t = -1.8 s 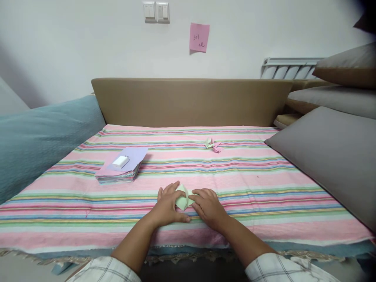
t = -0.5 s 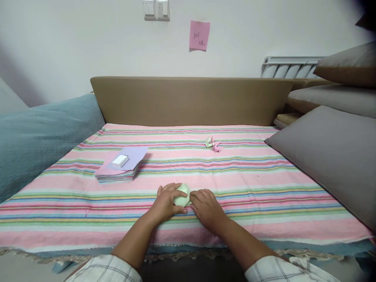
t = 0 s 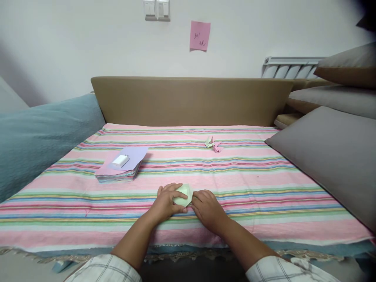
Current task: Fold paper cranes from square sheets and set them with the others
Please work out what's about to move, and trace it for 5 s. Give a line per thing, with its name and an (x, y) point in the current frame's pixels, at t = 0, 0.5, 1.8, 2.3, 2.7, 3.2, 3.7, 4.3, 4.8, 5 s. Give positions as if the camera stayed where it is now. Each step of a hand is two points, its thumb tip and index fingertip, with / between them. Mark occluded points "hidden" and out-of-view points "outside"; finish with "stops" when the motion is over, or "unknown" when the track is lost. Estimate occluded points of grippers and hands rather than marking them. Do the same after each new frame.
light green origami paper: (184, 196) (185, 195) (181, 195) (183, 194) (185, 193) (189, 194) (190, 194) stops
left hand: (187, 213)/(187, 200) (188, 211)/(188, 201) (191, 206)/(186, 207) (188, 204)/(186, 196) (189, 204)/(187, 190) (191, 203)/(188, 189) (192, 204)/(190, 191) (192, 200)/(193, 190) (193, 200)/(193, 192) (191, 198)/(192, 200)
right hand: (193, 205)/(189, 202) (193, 205)/(190, 204) (193, 205)/(187, 196) (193, 206)/(189, 202) (194, 205)/(190, 204) (199, 199)/(197, 184) (198, 194)/(196, 187) (196, 189)/(198, 190) (198, 190)/(197, 191) (198, 191)/(195, 190)

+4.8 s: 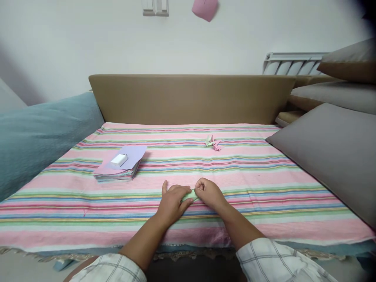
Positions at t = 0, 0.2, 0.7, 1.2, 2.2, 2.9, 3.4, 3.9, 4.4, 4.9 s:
light green origami paper: (190, 195) (192, 195) (193, 196) (193, 196) (193, 196) (194, 195) (194, 196) (198, 194) stops
left hand: (192, 200)/(193, 192) (190, 198)/(192, 199) (189, 199)/(193, 193) (191, 200)/(194, 199) (190, 202)/(193, 201) (189, 201)/(194, 197) (187, 200)/(193, 195) (191, 203)/(200, 198) stops
right hand: (197, 190)/(197, 190) (197, 191)/(195, 189) (202, 191)/(196, 192) (200, 196)/(198, 196) (200, 193)/(199, 191) (202, 193)/(196, 194) (204, 194)/(199, 193) (204, 194)/(199, 195) (203, 196)/(199, 194) (205, 195)/(203, 196)

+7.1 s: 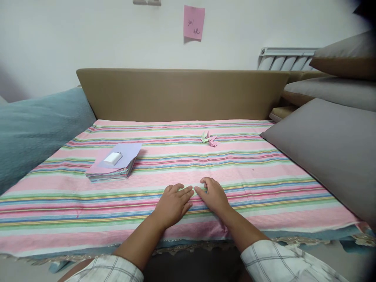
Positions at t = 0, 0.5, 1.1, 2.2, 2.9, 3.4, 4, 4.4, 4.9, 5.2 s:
light green origami paper: (196, 190) (196, 190) (184, 193) (179, 194) (179, 195) (177, 194) stops
left hand: (191, 204)/(196, 192) (191, 203)/(196, 193) (176, 190)/(180, 189) (170, 193)/(171, 195) (175, 208)/(174, 195) (166, 194)/(170, 191) (167, 194)/(175, 191) (166, 195)/(167, 198) (166, 193)/(165, 199) (167, 192)/(166, 196)
right hand: (197, 187)/(201, 183) (206, 187)/(201, 187) (193, 193)/(187, 190) (188, 195)/(180, 189) (188, 196)/(180, 190) (187, 194)/(181, 191) (186, 196)/(180, 192) (185, 197)/(180, 192) (184, 197)/(180, 192) (183, 193)/(181, 195)

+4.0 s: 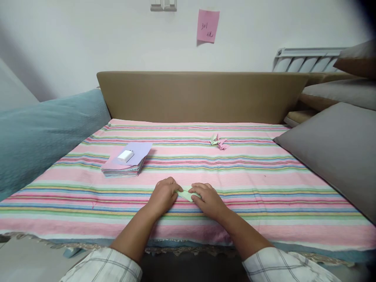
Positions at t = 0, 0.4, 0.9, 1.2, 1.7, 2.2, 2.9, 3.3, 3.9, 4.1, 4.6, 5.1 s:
left hand: (175, 193)/(183, 191) (174, 194)/(175, 197) (175, 192)/(173, 197) (176, 191)/(174, 195) (176, 191)/(173, 195) (173, 192)/(172, 192) (176, 191)/(179, 191) (175, 191)/(178, 193) (176, 191)/(179, 193) (176, 191)/(178, 195) (173, 192)/(177, 194) (172, 192)/(181, 181)

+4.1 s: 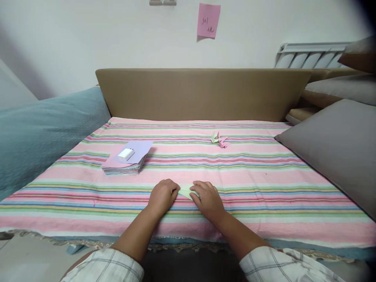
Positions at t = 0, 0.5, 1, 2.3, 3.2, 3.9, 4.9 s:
light green origami paper: (185, 191) (185, 192) (185, 191) (199, 191) stops
left hand: (177, 189)/(179, 193) (173, 190)/(178, 192) (173, 190)/(182, 179) (188, 209)/(196, 193) (188, 208)/(196, 193) (189, 211)/(196, 190) (189, 211)/(197, 191)
right hand: (192, 194)/(190, 190) (192, 193)/(191, 191) (192, 194)/(191, 191) (211, 188)/(208, 190) (205, 195)/(198, 181) (200, 210)/(194, 198) (214, 195)/(214, 193)

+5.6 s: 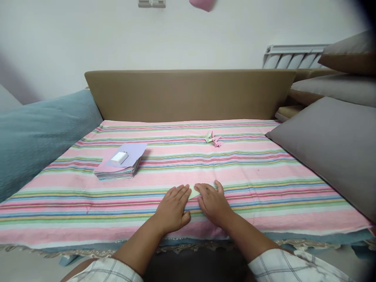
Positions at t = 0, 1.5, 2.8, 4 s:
light green origami paper: (194, 193) (185, 192) stops
left hand: (185, 212)/(192, 191) (183, 214)/(186, 199) (186, 219)/(190, 202) (186, 207)/(189, 199)
right hand: (200, 196)/(193, 188) (198, 207)/(187, 199) (197, 206)/(190, 199) (191, 193)/(186, 187)

